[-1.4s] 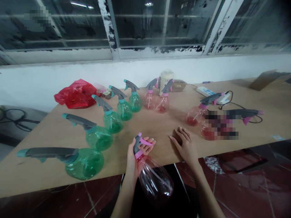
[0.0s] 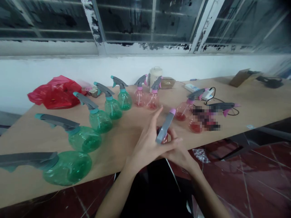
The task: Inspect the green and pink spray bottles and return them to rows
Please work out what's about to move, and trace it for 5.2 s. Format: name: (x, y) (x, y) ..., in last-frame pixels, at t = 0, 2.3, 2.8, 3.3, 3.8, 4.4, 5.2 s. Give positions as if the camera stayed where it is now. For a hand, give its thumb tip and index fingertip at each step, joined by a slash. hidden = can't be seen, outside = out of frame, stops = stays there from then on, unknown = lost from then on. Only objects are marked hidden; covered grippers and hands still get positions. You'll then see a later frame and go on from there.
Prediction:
pink spray bottle: (163, 138) (166, 106) stops
pink spray bottle: (185, 110) hidden (178, 120) (158, 127) (147, 131) (142, 156) (142, 176)
left hand: (176, 142)/(163, 111) (138, 149)/(137, 146) (139, 146)/(139, 144) (142, 146)/(139, 140) (149, 134)/(141, 120) (134, 134)/(133, 124) (129, 135)/(138, 135)

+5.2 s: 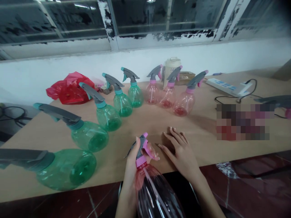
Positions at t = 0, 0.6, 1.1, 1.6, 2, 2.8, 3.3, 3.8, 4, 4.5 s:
pink spray bottle: (156, 191) (156, 179) (155, 179) (155, 180) (154, 179) (154, 181) (158, 181) (156, 186) (158, 185) (152, 184)
left hand: (140, 135)/(150, 135) (140, 136)/(150, 138) (141, 137)/(149, 140) (142, 137)/(150, 140) (142, 140)/(146, 146) (142, 140)/(146, 145) (140, 139)/(150, 140) (146, 143)/(148, 149) (139, 140)/(145, 137) (137, 144)/(142, 133)
right hand: (162, 147)/(164, 134) (162, 146)/(164, 133) (163, 146)/(164, 134) (163, 146)/(164, 134) (162, 146)/(164, 134) (162, 146)/(164, 133) (163, 146)/(164, 134) (162, 146)/(164, 134) (170, 157)/(167, 141) (150, 217)/(151, 159)

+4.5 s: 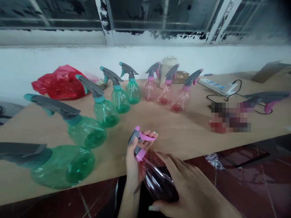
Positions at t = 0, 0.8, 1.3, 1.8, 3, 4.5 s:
pink spray bottle: (156, 173) (202, 117) (199, 109) stops
pink spray bottle: (227, 119) (227, 119) (227, 119) (227, 119) hidden (141, 173)
left hand: (138, 137)/(142, 128) (155, 141)/(157, 132) (156, 142)/(158, 137) (156, 142)/(158, 137) (155, 145)/(149, 130) (125, 136)/(133, 131)
right hand: (153, 206)/(152, 152) (191, 127)/(211, 112) (191, 116)/(207, 105) unknown

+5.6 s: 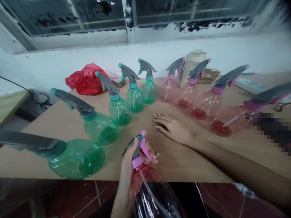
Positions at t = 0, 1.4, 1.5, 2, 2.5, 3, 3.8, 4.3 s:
pink spray bottle: (152, 193) (155, 188) (156, 188) (156, 188) (157, 187) (160, 189) (160, 189) (161, 191)
left hand: (140, 138)/(148, 145) (138, 137)/(150, 140) (138, 138)/(148, 138) (138, 138)/(148, 139) (138, 140)/(147, 145) (137, 138)/(147, 139) (135, 139)/(147, 144) (134, 138)/(147, 138)

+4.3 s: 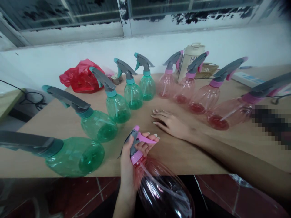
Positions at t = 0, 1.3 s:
pink spray bottle: (159, 185) (154, 173)
right hand: (156, 124)/(152, 117) outside/(149, 154)

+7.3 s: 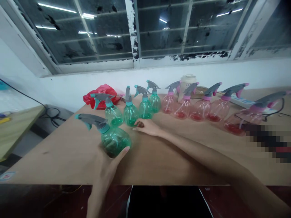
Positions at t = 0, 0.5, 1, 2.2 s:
pink spray bottle: (201, 109) (201, 109) (201, 109) (202, 103)
right hand: (134, 130)/(135, 127) (145, 119)/(148, 122) (143, 115)/(147, 117) (195, 116)/(193, 118)

